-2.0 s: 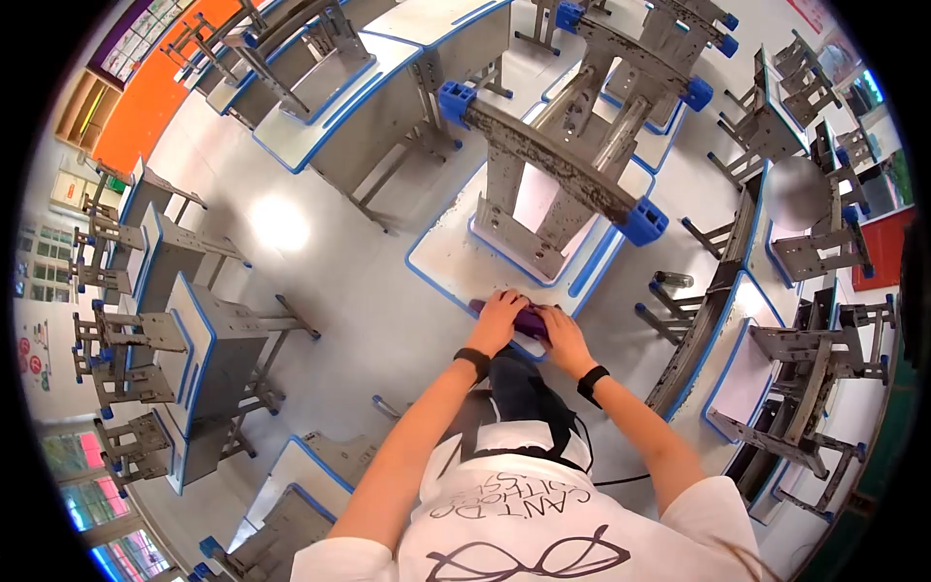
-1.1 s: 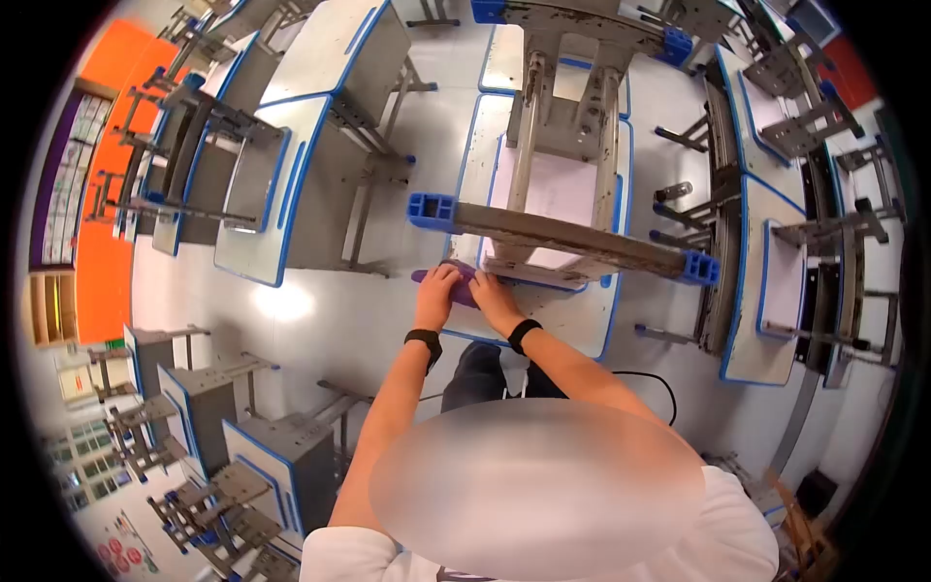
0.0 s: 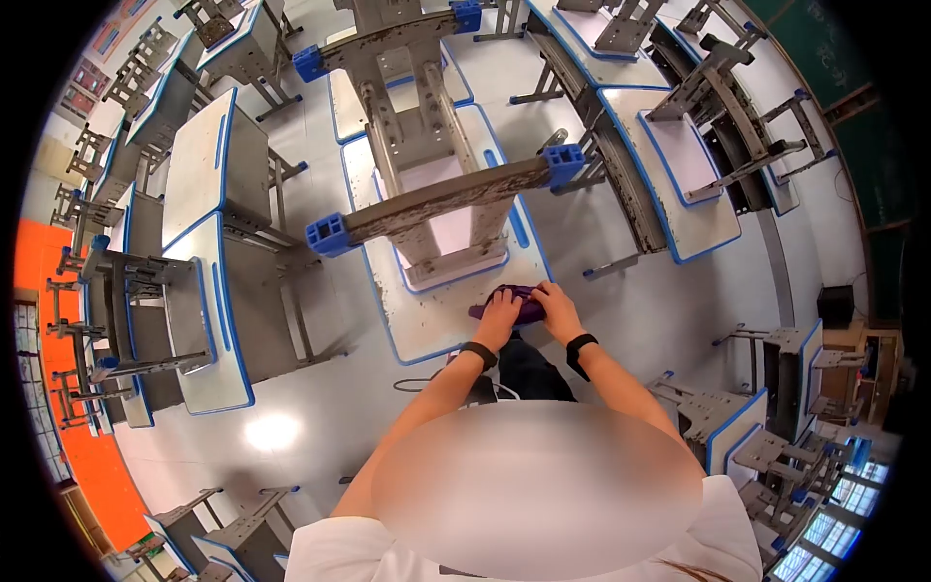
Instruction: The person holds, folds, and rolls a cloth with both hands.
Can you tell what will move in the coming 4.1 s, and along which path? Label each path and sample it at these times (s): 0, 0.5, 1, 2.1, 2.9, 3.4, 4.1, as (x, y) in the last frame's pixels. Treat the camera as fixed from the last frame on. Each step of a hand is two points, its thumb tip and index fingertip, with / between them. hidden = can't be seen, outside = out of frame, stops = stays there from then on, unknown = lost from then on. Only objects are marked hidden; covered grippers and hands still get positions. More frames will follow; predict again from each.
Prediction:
purple cloth: (519, 304) (525, 261) (523, 280) (356, 408) (230, 413) (212, 381) (193, 386)
left hand: (506, 317)/(516, 302) (522, 284)/(518, 267) (512, 294)/(516, 280) (345, 416)/(343, 401) (239, 425)/(224, 415) (226, 396)/(206, 378) (195, 398)/(190, 382)
right hand: (544, 309)/(534, 298) (538, 252)/(524, 248) (542, 273)/(527, 266) (367, 403)/(353, 397) (235, 409)/(225, 403) (225, 372)/(216, 369) (206, 393)/(201, 384)

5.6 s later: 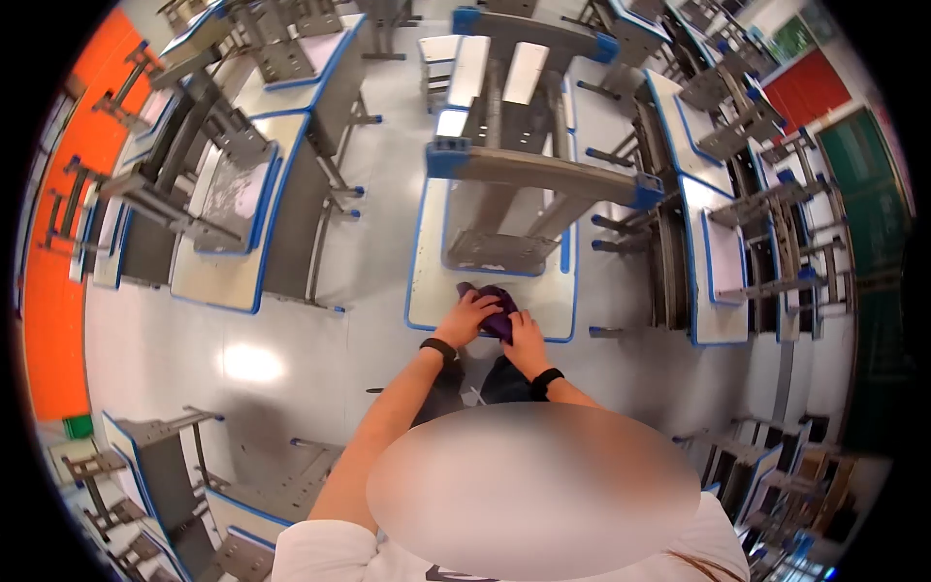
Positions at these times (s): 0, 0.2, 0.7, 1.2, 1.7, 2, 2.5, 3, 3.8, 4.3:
purple cloth: (493, 311) (442, 311) (455, 319) (552, 314) (561, 277) (563, 258) (565, 248) (565, 212) (561, 142) (564, 192)
left hand: (477, 324)/(500, 310) (434, 327)/(450, 310) (445, 338)/(458, 315) (536, 331)/(552, 305) (560, 291)/(561, 265) (568, 268)/(558, 249) (568, 253)/(558, 236) (569, 221)/(556, 204) (564, 154)/(555, 135) (572, 206)/(560, 184)
right hand: (505, 341)/(510, 317) (463, 338)/(460, 313) (482, 337)/(469, 317) (572, 335)/(568, 314) (582, 289)/(575, 271) (584, 263)/(575, 248) (587, 247)/(575, 233) (587, 208)/(574, 195) (581, 139)/(567, 128) (583, 187)/(573, 177)

